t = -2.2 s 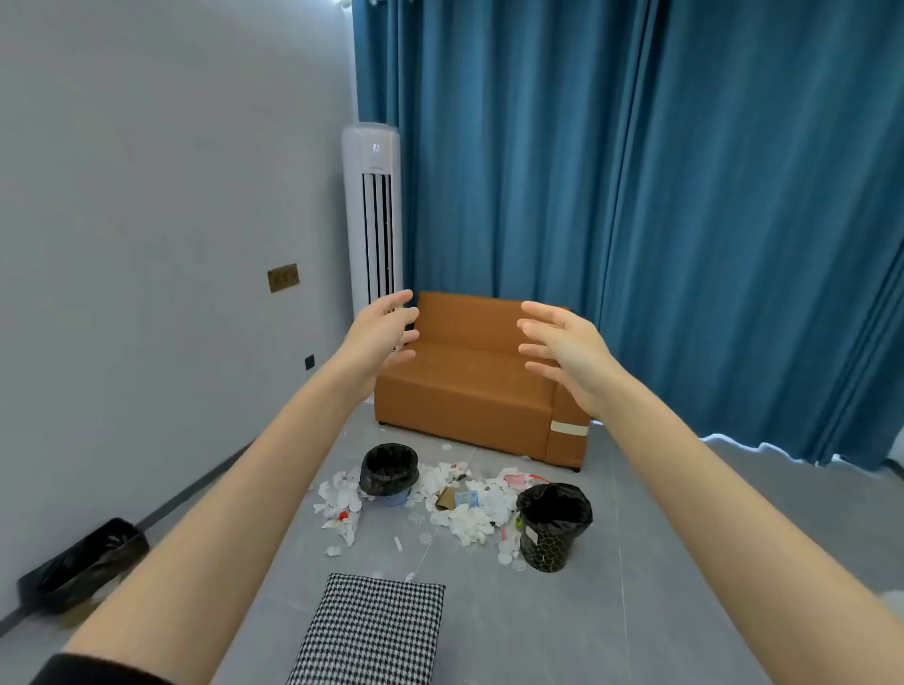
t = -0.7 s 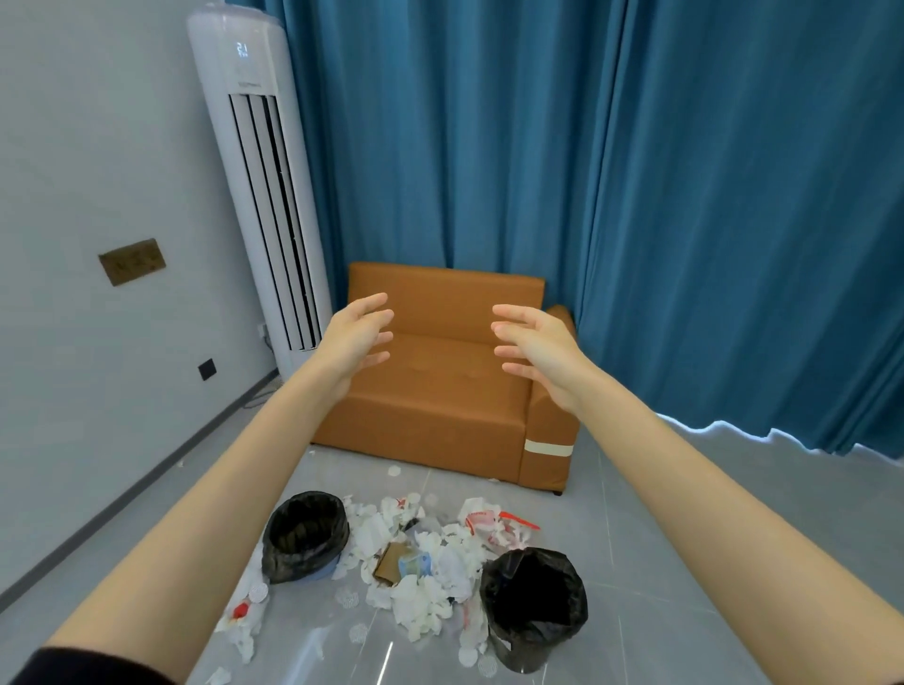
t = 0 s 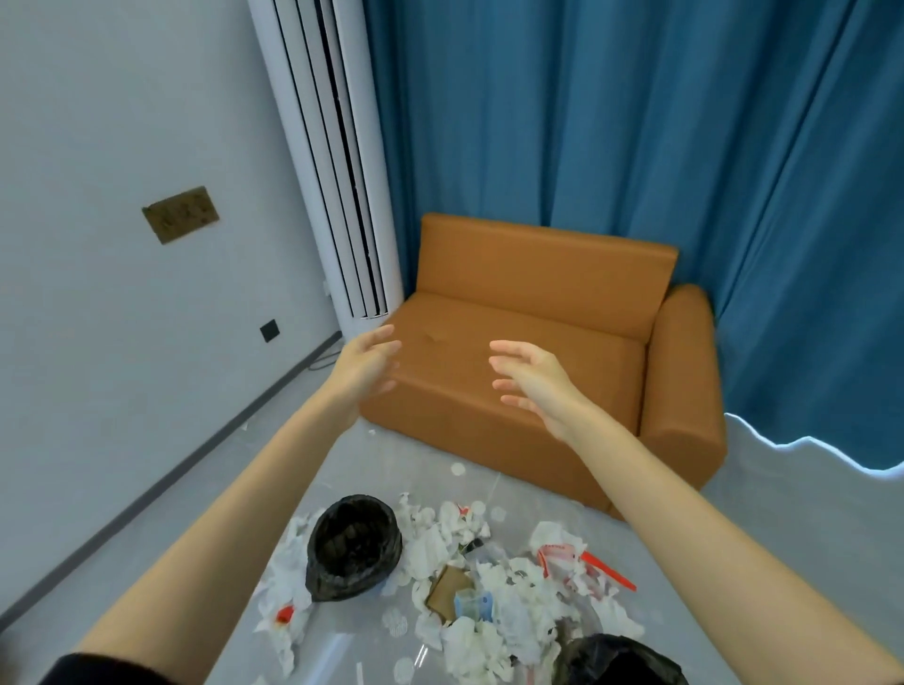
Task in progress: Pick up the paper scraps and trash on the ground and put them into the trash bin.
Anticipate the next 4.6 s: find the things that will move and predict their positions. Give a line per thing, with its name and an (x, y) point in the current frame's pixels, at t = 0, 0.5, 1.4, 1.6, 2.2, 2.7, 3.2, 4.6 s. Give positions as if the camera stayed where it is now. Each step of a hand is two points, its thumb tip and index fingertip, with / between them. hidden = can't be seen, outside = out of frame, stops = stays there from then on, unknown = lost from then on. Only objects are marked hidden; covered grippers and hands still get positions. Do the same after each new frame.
blue trash bin with black liner: (353, 547) (353, 547) (353, 547) (353, 547) (353, 547) (353, 547) (349, 549) (342, 584)
left hand: (399, 341)/(394, 325) (358, 324)/(358, 317) (340, 432)/(346, 427) (354, 468)/(358, 461) (357, 498)/(361, 488) (343, 519)/(346, 503) (344, 585)/(344, 562) (335, 609)/(346, 596)
right hand: (496, 361)/(489, 344) (422, 338)/(419, 327) (375, 449)/(377, 443) (386, 483)/(387, 476) (386, 510)/(387, 501) (379, 535)/(380, 525) (387, 590)/(389, 579) outside

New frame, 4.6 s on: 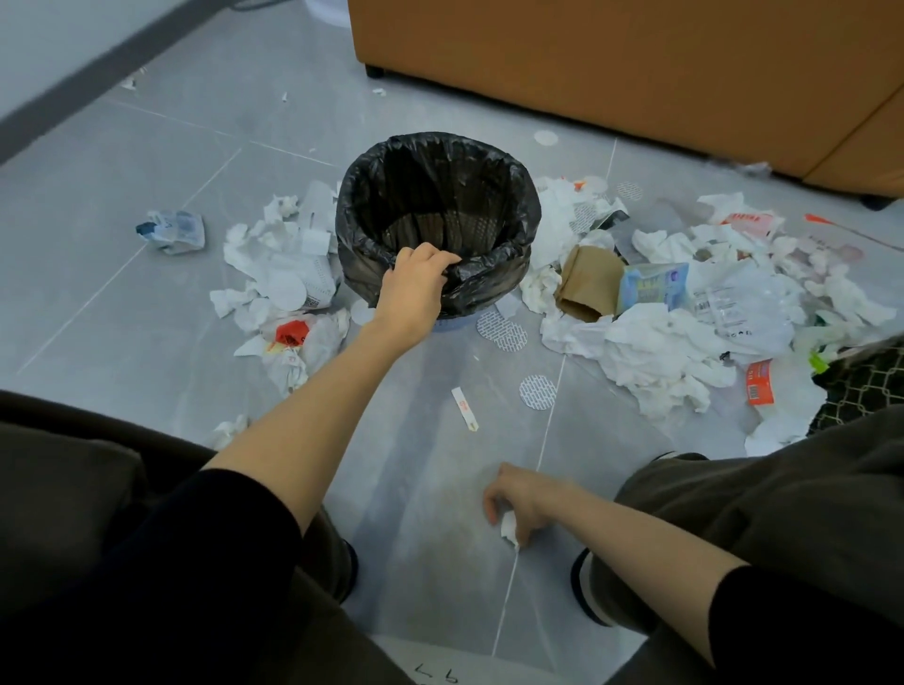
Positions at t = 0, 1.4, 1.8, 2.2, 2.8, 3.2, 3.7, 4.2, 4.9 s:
blue trash bin with black liner: (438, 226) (408, 211) (408, 211) (408, 211) (452, 244) (492, 211) stops
small white tissue wad: (508, 528) (441, 409) (355, 308) (448, 200) hidden hidden hidden hidden hidden
narrow white paper strip: (465, 408) hidden (326, 310) (427, 187) hidden hidden hidden hidden hidden
white tissue with red patch: (297, 343) (299, 343) (296, 343) (258, 259) (468, 185) (500, 225) stops
small crumpled white tissue: (229, 431) (229, 431) (229, 431) (229, 431) (229, 431) (229, 431) (229, 431) (207, 446) (300, 197)
left hand: (434, 272)/(449, 252) (315, 366)/(261, 356) (293, 365)/(267, 362) (267, 255)/(239, 249) (425, 186)/(408, 153) (373, 218)/(370, 189) (277, 329)/(266, 305) (254, 410)/(232, 391) (321, 202)/(314, 189)
right hand: (519, 539)/(496, 515) (442, 403)/(448, 393) (339, 324)/(341, 308) (413, 197)/(437, 152) (467, 278)/(456, 268) (505, 242)/(485, 232) (399, 265)/(390, 251) (366, 321)/(358, 306) (400, 221)/(391, 208)

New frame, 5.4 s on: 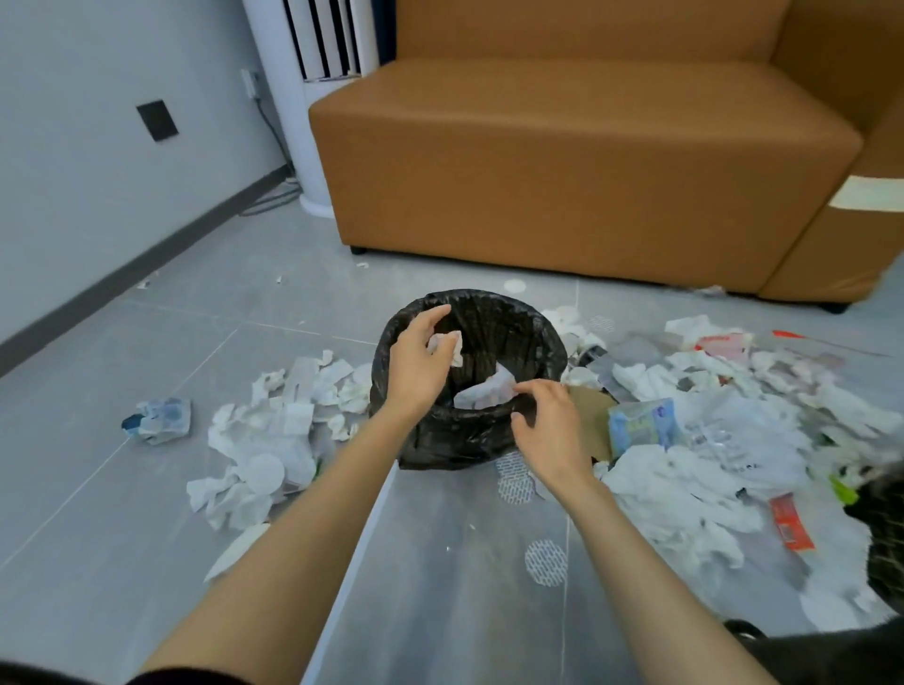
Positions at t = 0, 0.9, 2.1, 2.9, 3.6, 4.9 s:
blue trash bin with black liner: (470, 379) (454, 376) (423, 392) (415, 387) stops
large crumpled white tissue: (675, 494) (654, 500) (473, 348) (464, 384) stops
flat white tissue piece: (550, 491) (550, 491) (550, 491) (550, 491) (564, 531) (559, 387)
round printed paper disc: (545, 562) (545, 562) (545, 562) (545, 562) (545, 562) (497, 409)
left hand: (452, 331)/(448, 305) (456, 417)/(501, 377) (399, 484)/(436, 440) (489, 495)/(511, 468) (515, 568)/(515, 538) (486, 403)/(483, 388)
right hand: (518, 409)/(513, 383) (614, 525)/(619, 481) (496, 355)/(496, 340) (540, 509)/(534, 481) (585, 520)/(591, 530) (542, 373)/(550, 361)

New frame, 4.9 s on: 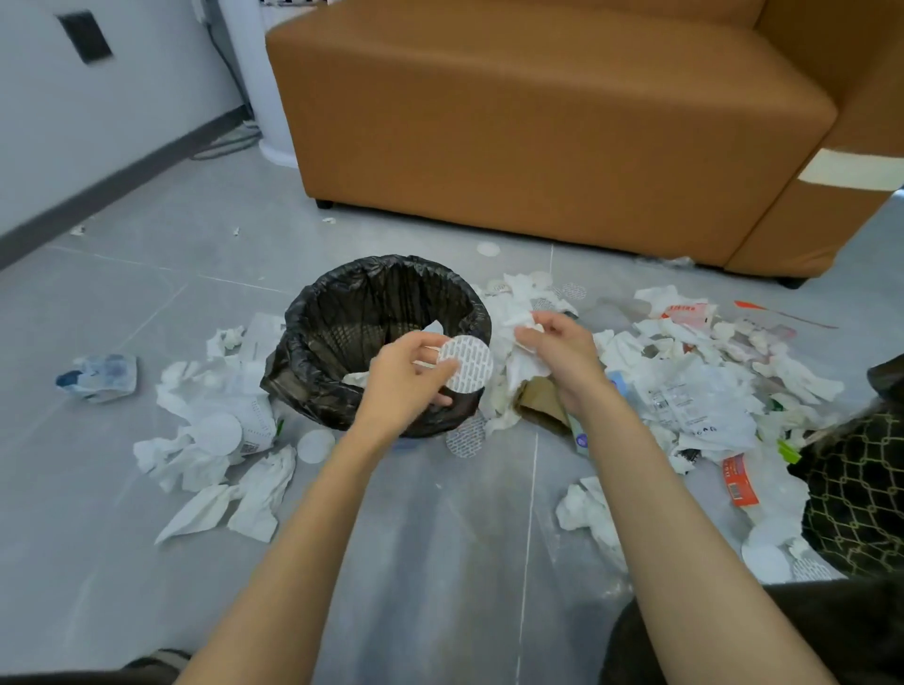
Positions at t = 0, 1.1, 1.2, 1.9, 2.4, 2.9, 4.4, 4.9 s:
flat white tissue piece: (528, 346) (393, 358) (393, 358) (393, 358) (393, 358) (393, 358) hidden hidden
bunch of torn white tissue scraps: (590, 514) (590, 514) (590, 514) (533, 501) (518, 498) (516, 503) (412, 344) (400, 357)
thin clear plastic strip: hidden hidden hidden hidden hidden hidden (468, 322) (451, 332)
left hand: (453, 359)/(451, 344) (529, 388)/(529, 357) (537, 415)/(536, 385) (498, 506)/(507, 467) (495, 535)/(480, 477) (466, 519)/(468, 493) (423, 352)/(400, 312) (384, 384)/(407, 365)
right hand: (512, 330)/(521, 319) (597, 441)/(599, 436) (597, 461)/(603, 453) (541, 530)/(524, 502) (521, 496)/(528, 461) (527, 518)/(521, 506) (488, 328)/(483, 313) (490, 355)/(491, 321)

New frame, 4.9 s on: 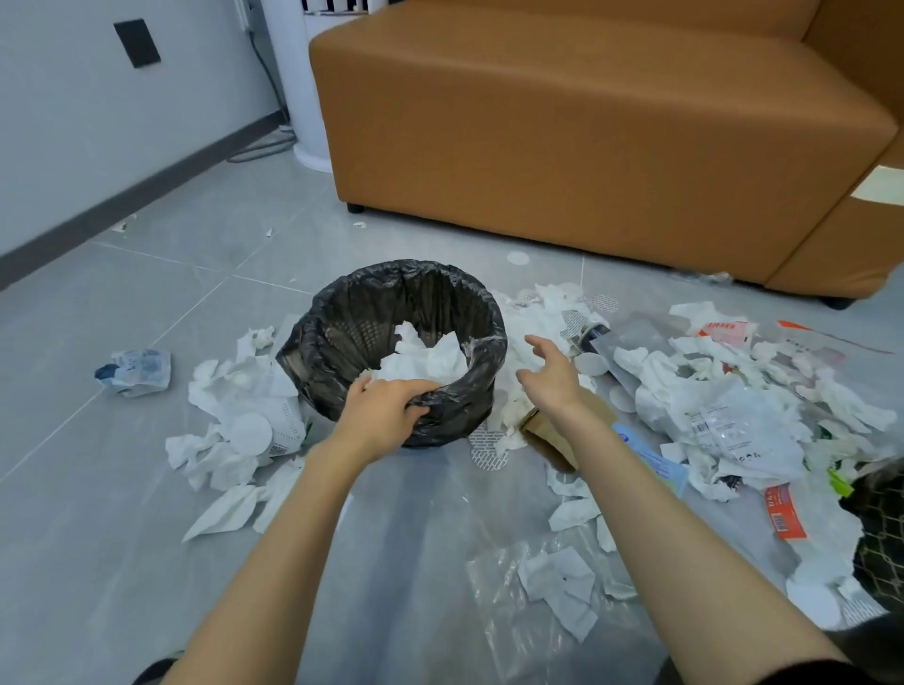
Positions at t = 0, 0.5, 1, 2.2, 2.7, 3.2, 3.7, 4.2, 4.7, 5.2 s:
blue trash bin with black liner: (400, 353) (390, 352) (417, 362) (420, 350) stops
clear plastic bag: (525, 610) (525, 610) (525, 610) (525, 610) (530, 600) (550, 610) (546, 616) (531, 548) (495, 508) (531, 460)
folded white tissue scrap: (561, 586) (561, 586) (561, 586) (561, 586) (555, 599) (577, 500) (562, 531) (573, 444) (476, 315) (462, 353)
crumpled white tissue scrap: (573, 508) (573, 508) (573, 508) (573, 508) (573, 508) (565, 516) (568, 543) (570, 476) (479, 327) hidden
thin clear plastic strip: (487, 343) (485, 350) (522, 294) hidden hidden hidden hidden hidden hidden hidden
left hand: (419, 394)/(444, 375) (378, 395)/(409, 379) (415, 407)/(450, 388) (525, 464)/(543, 433) (519, 635)/(516, 554) (500, 617)/(501, 575) (494, 608)/(503, 569) (479, 526)/(496, 522) (445, 483)/(462, 479) (491, 442)/(509, 445)
right hand: (527, 369)/(529, 333) (533, 376)/(519, 386) (553, 225)/(533, 229) (576, 512)/(568, 502) (563, 601)/(555, 583) (578, 520)/(586, 488) (576, 540)/(578, 526) (570, 458)/(575, 450) (480, 333)/(489, 308) (533, 369)/(513, 355)

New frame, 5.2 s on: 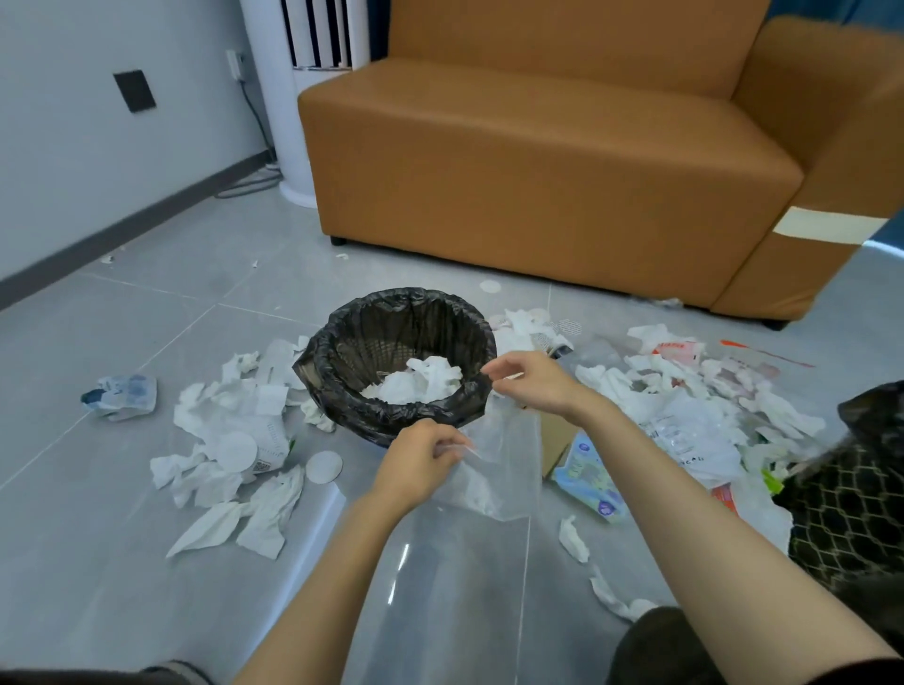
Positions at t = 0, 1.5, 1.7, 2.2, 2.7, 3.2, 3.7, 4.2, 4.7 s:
gold-patterned trash bin with black liner: (855, 501) (855, 501) outside (877, 494) (859, 488) (875, 480) stops
clear plastic bag: (494, 459) outside hidden hidden hidden hidden hidden hidden hidden
twisted white tissue strip: (619, 600) (619, 600) (619, 600) (619, 600) (619, 600) (619, 600) (619, 600) (581, 570) (550, 532)
left hand: (460, 446)/(477, 448) (782, 403)/(806, 377) (779, 405)/(800, 379) (734, 409)/(751, 385) (690, 412)/(702, 388) (636, 402)/(648, 378) (532, 474)/(543, 453) (494, 518)/(503, 497) (456, 511)/(463, 481)
right hand: (497, 380)/(479, 369) outside outside (903, 507)/(870, 449) (801, 510)/(778, 481) (734, 466)/(729, 438) (617, 535)/(609, 514) (586, 581)/(578, 559) (559, 536)/(557, 537)

